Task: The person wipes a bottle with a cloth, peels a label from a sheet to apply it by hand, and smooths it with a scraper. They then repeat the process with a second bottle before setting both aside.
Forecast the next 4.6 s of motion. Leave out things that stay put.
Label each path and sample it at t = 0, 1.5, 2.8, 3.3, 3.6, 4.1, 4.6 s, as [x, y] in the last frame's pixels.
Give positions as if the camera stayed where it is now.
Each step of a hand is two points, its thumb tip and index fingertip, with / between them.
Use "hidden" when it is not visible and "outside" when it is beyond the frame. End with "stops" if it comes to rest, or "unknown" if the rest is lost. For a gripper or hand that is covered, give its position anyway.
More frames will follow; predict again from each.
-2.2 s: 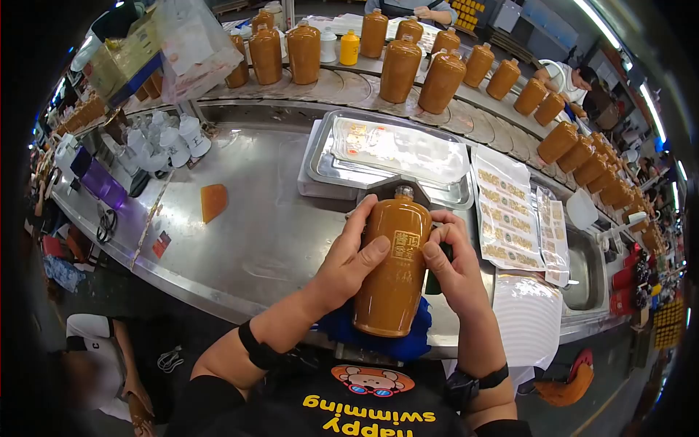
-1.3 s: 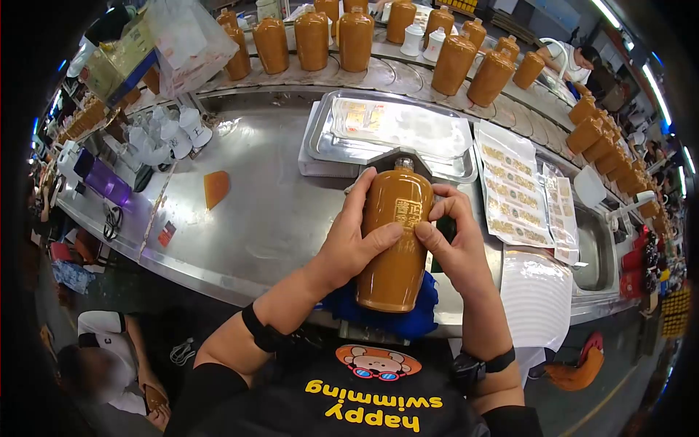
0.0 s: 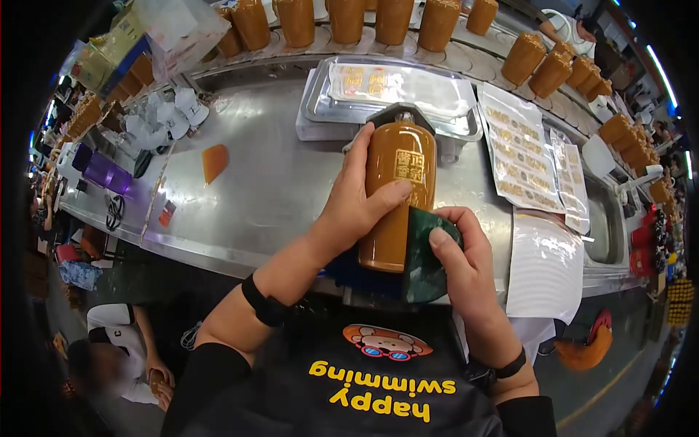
dark green scraper: [427, 255] [427, 257] hidden hidden hidden [442, 197] hidden
left hand: [403, 186]/[371, 132] [412, 183]/[371, 130] [402, 155]/[380, 119] [402, 155]/[375, 123] [409, 188]/[365, 130] [407, 196]/[367, 136] [408, 206]/[365, 136]
right hand: [433, 231]/[431, 220] [433, 237]/[432, 223] [452, 202]/[439, 153] [440, 209]/[420, 160] [440, 210]/[420, 159] [443, 227]/[415, 177] unknown

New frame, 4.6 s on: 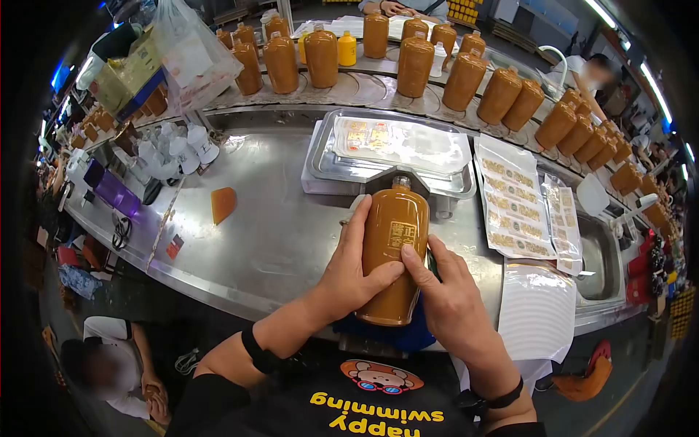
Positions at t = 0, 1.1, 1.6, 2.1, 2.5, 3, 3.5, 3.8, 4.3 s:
left hand: [400, 266]/[364, 199] [402, 251]/[372, 194] [404, 252]/[374, 195] [404, 251]/[374, 195] [405, 252]/[374, 195] [406, 253]/[374, 197] [405, 252]/[374, 196] [399, 246]/[375, 196] [401, 238]/[375, 193]

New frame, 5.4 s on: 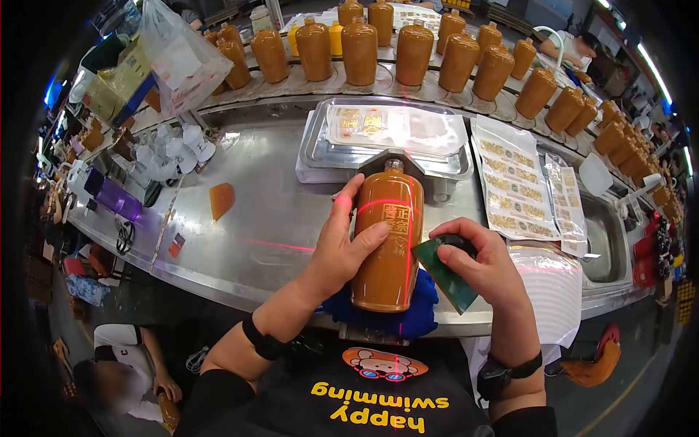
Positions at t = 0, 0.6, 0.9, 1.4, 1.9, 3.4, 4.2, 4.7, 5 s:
brown bottle with square gold emblem: [388, 240] [388, 240] [388, 239] [388, 241] [391, 250] hidden hidden [379, 216] [379, 216]
dark green scraper: [446, 271] [441, 265] [440, 259] [439, 240] [433, 234] hidden hidden hidden hidden
brown bottle with round green seal: hidden hidden hidden hidden hidden [151, 406] [151, 406] [183, 390] [183, 372]
clear decal with gold characters: hidden hidden hidden hidden hidden [150, 407] [150, 407] [179, 391] [178, 372]
left hand: [382, 225]/[362, 181] [382, 227]/[362, 184] [382, 226]/[362, 182] [390, 216]/[394, 193] [402, 221]/[398, 211] unknown
right hand: [440, 250]/[433, 237] [437, 243]/[431, 229] [435, 234]/[429, 221] [430, 221]/[426, 201] [413, 241]/[415, 219] unknown

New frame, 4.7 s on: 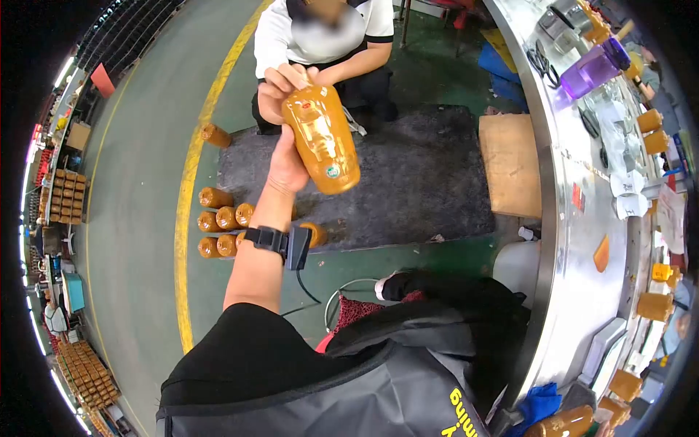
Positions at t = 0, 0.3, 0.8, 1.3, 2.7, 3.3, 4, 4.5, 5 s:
dark green scraper: hidden hidden hidden hidden hidden hidden outside [558, 403] hidden
brown bottle with round green seal: [321, 138] [377, 163] [516, 242] [584, 319] [571, 330] [590, 372] [584, 379] [529, 372] [486, 384]
clear decal with gold characters: [317, 129] [375, 153] [520, 233] [593, 315] [582, 318] [596, 372] [591, 381] [535, 371] [490, 385]

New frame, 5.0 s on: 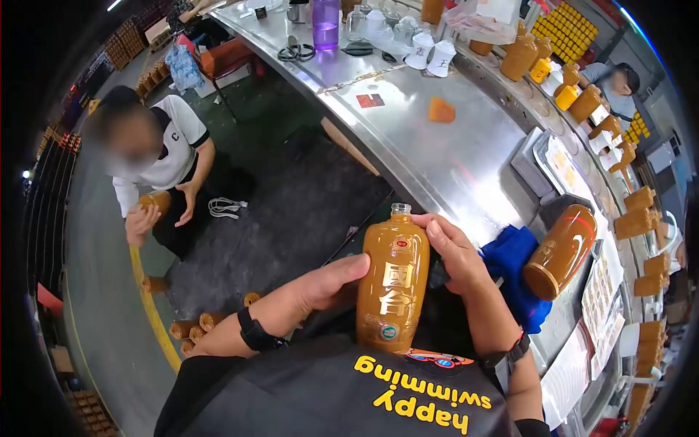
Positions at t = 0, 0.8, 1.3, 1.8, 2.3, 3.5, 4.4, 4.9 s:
left hand: [368, 254]/[401, 259] [393, 239]/[394, 210] [396, 244]/[394, 214] [380, 254]/[406, 223] [387, 251]/[394, 212] [370, 248]/[374, 233] [395, 244]/[390, 232] [392, 243]/[392, 231]

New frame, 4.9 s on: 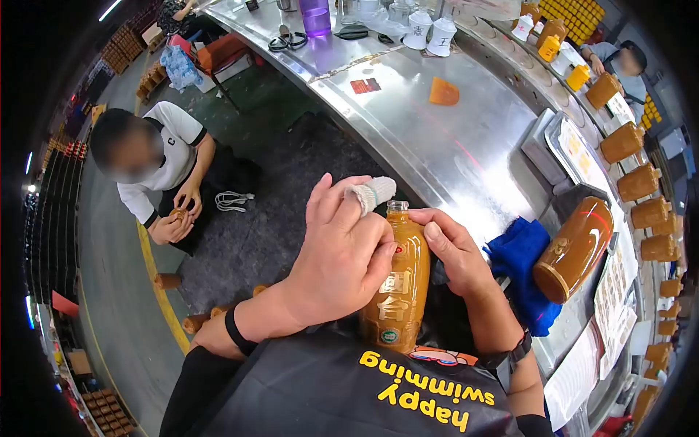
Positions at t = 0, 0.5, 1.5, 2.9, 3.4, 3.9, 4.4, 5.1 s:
dark green scraper: hidden hidden hidden hidden hidden [486, 232] [638, 296] hidden
brown bottle with round green seal: [395, 282] [400, 283] [402, 288] [413, 300] [410, 295] [424, 308] [433, 300] [462, 314]
clear decal with gold characters: [396, 284] [402, 286] [405, 305] [460, 248] [453, 257] [453, 270] [609, 287] [591, 384]
left hand: [384, 247]/[382, 235] [391, 251]/[389, 237] [386, 309]/[382, 306] [483, 192]/[481, 197] [457, 204]/[452, 210] [465, 213]/[462, 219] [466, 215]/[466, 209] [500, 231]/[501, 225]
right hand: [427, 225]/[406, 217] [432, 226]/[411, 217] [429, 224]/[405, 220] [455, 246]/[430, 227] [463, 233]/[436, 220] [465, 231]/[475, 222] [629, 282]/[630, 280] [597, 381]/[598, 386]

